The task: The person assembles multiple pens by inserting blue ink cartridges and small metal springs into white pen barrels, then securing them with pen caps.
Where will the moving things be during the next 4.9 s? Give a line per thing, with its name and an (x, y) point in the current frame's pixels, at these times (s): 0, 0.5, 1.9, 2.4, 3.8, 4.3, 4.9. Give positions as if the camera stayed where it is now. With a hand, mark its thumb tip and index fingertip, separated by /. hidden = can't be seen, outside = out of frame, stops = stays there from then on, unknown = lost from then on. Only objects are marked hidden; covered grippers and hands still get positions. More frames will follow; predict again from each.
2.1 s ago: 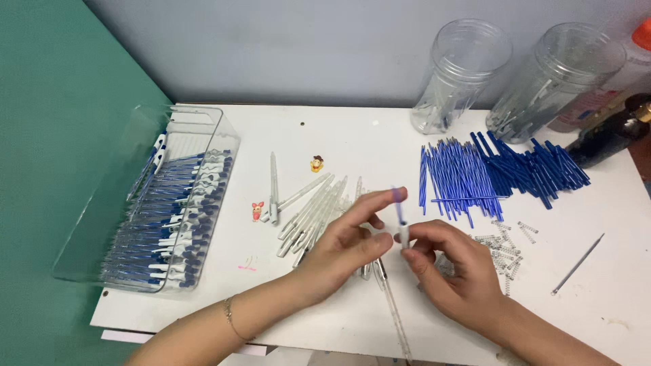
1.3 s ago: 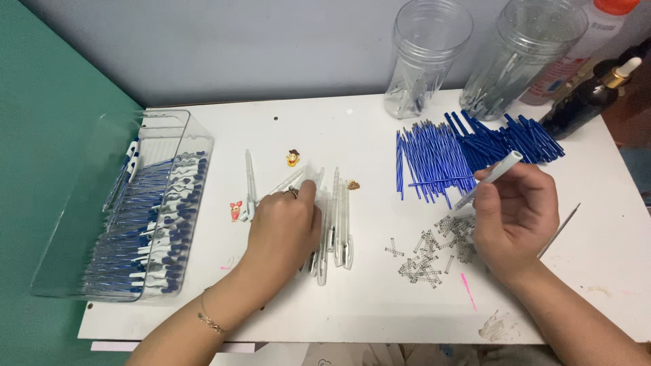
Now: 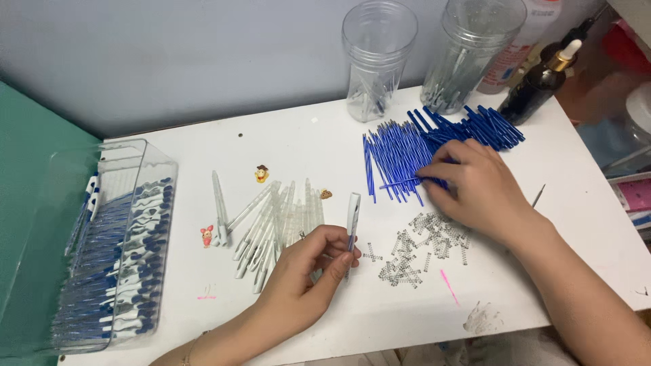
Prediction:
clear pen barrel with white clip: (351, 234) (351, 238) (353, 229) (352, 223) (351, 248) (352, 244) (108, 188)
blue striped ink cartridge: (415, 180) (512, 171) (480, 221) stops
dark blue pen plunger cap: hidden hidden (433, 131) (404, 188) (352, 225) (360, 211) (132, 165)
left hand: (348, 257)/(354, 250) (347, 257)/(349, 248) (345, 251)/(350, 241) (342, 242)/(350, 231) (351, 260)/(356, 254) (349, 259)/(354, 249) (95, 213)/(87, 192)
right hand: (426, 185)/(418, 174) (516, 172)/(505, 171) (436, 140)/(431, 135) (419, 182)/(418, 178) (359, 221)/(350, 211) (362, 210)/(346, 201) (369, 183)/(357, 152)

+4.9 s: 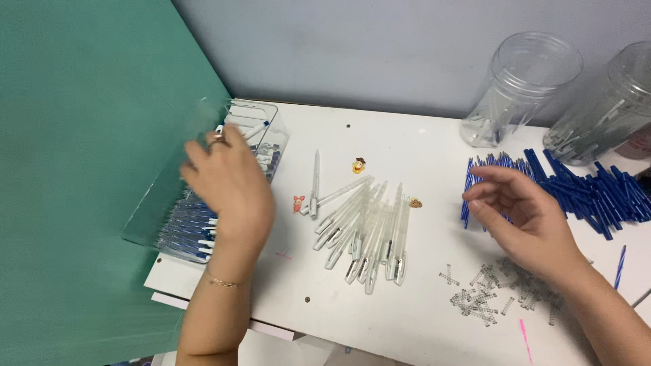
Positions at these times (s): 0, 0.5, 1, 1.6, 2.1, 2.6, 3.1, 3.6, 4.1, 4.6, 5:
clear pen barrel with white clip: (315, 184) (315, 184) (317, 171) (355, 147) (468, 269) (424, 196) (422, 197) (407, 190) (396, 177) (408, 189) (369, 166)
blue striped ink cartridge: (467, 193) (467, 193) (467, 193) (471, 187) (471, 190) (472, 189) (465, 215) (448, 216) (432, 218) (434, 219) (427, 228)
small metal spring: hidden hidden hidden hidden (455, 271) (438, 227) (433, 221) (426, 208) (410, 196) (419, 206) (410, 214)
left hand: (227, 154)/(228, 135) (226, 199)/(200, 165) (320, 184)/(314, 179) (348, 177)/(350, 173) (447, 279)/(448, 278) (437, 228)/(442, 224) (432, 221)/(440, 214) (416, 207)/(428, 198) (405, 191)/(407, 187) (419, 206)/(422, 198) (382, 180)/(379, 144)
right hand: (476, 206)/(473, 173) (467, 216)/(457, 191) (504, 191)/(499, 194) (474, 211)/(484, 214) (481, 213)/(483, 205) (469, 212)/(452, 209) (435, 230)/(433, 223) (467, 206)/(446, 202) (442, 228)/(422, 225) (444, 227)/(423, 228) (442, 238)/(421, 242)

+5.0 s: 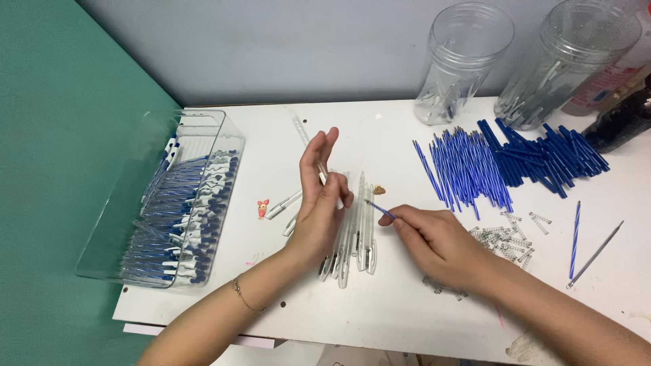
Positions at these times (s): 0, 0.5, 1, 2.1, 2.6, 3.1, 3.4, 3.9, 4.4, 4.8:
clear pen barrel with white clip: (317, 161) (319, 168) (324, 174) (407, 219) (379, 207) (381, 215) (386, 218) (388, 216) (406, 238) (400, 234)
blue striped ink cartridge: (387, 213) (379, 219) (399, 221) (413, 218) (377, 211) (379, 219) (382, 222) (385, 218) (402, 240) (395, 235)
dark blue pen plunger cap: hidden hidden hidden hidden hidden hidden (521, 156) (479, 175) (461, 196) (460, 217)
left hand: (332, 173)/(325, 136) (342, 182)/(330, 150) (375, 214)/(364, 174) (408, 243)/(407, 208) (381, 222)/(377, 212) (384, 228)/(380, 218) (387, 230)/(382, 220) (387, 227)/(384, 218) (402, 250)/(407, 237) (392, 235)/(399, 225)
right hand: (403, 222)/(383, 228) (396, 227)/(378, 234) (394, 227)/(386, 204) (425, 218)/(427, 207) (514, 153)/(504, 120) (530, 161)/(532, 145) (525, 165)/(523, 161) (472, 182)/(467, 175) (467, 198)/(441, 192) (469, 220)/(437, 207)

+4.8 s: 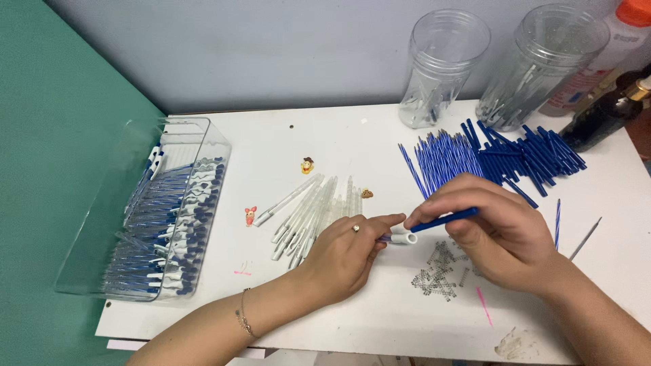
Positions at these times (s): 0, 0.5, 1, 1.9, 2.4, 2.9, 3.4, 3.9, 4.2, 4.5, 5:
blue striped ink cartridge: (557, 229) (557, 229) (557, 229) (557, 229) (557, 229) (557, 229) (557, 229) (557, 229) (565, 240) (565, 229) hidden
clear pen barrel with white clip: (389, 238) (388, 239) (385, 235) (388, 238) (292, 145) (133, 223) hidden hidden hidden hidden hidden
dark blue pen plunger cap: (445, 220) (438, 234) (428, 234) (414, 220) (244, 246) (132, 263) hidden hidden hidden hidden hidden
thin metal rod: (585, 240) (585, 240) (585, 240) (585, 240) (585, 240) (585, 240) (585, 240) (585, 240) (585, 240) (596, 249) (590, 253)
left hand: (381, 238)/(387, 228) (380, 238)/(386, 231) (374, 236)/(389, 224) (382, 246)/(394, 233) (277, 172)/(282, 154) (166, 209)/(152, 197) (166, 224)/(171, 236) (273, 173)/(245, 160) (354, 215)/(348, 223) (369, 234)/(345, 228) (361, 227)/(342, 231)
right hand: (453, 223)/(422, 210) (434, 243)/(422, 230) (419, 242)/(412, 230) (417, 223)/(410, 201) (420, 208)/(424, 161) (407, 215)/(399, 186) (411, 212)/(400, 187) (545, 202)/(558, 199) (565, 222)/(569, 222) (525, 193)/(559, 192) (469, 201)/(456, 211)

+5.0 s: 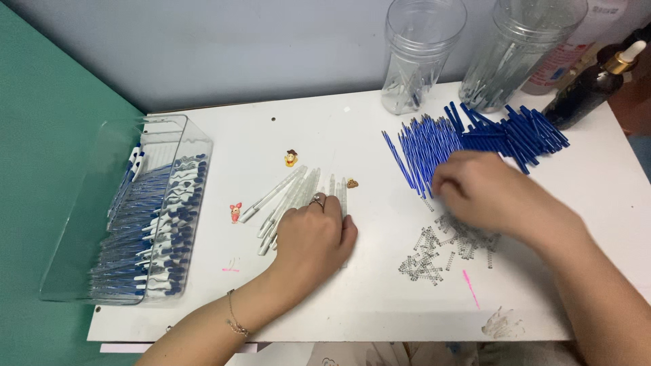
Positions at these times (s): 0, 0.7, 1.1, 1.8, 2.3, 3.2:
blue striped ink cartridge: hidden hidden (376, 206) (361, 223) (375, 221) (369, 217)
clear pen barrel with white clip: (333, 203) (339, 193) (344, 187) (340, 183) (312, 180) (310, 182)
small metal spring: (428, 204) (392, 195) (369, 218) (362, 214) (376, 209) hidden
left hand: (347, 218)/(328, 223) (337, 207)/(338, 199) (363, 212)/(366, 214) (358, 210)/(365, 210) (324, 193)/(335, 177) (333, 199)/(336, 195)
right hand: (453, 185)/(441, 196) (395, 196)/(398, 196) (377, 225)/(373, 221) (387, 231)/(375, 234) (388, 219)/(376, 219) (389, 216)/(375, 214)

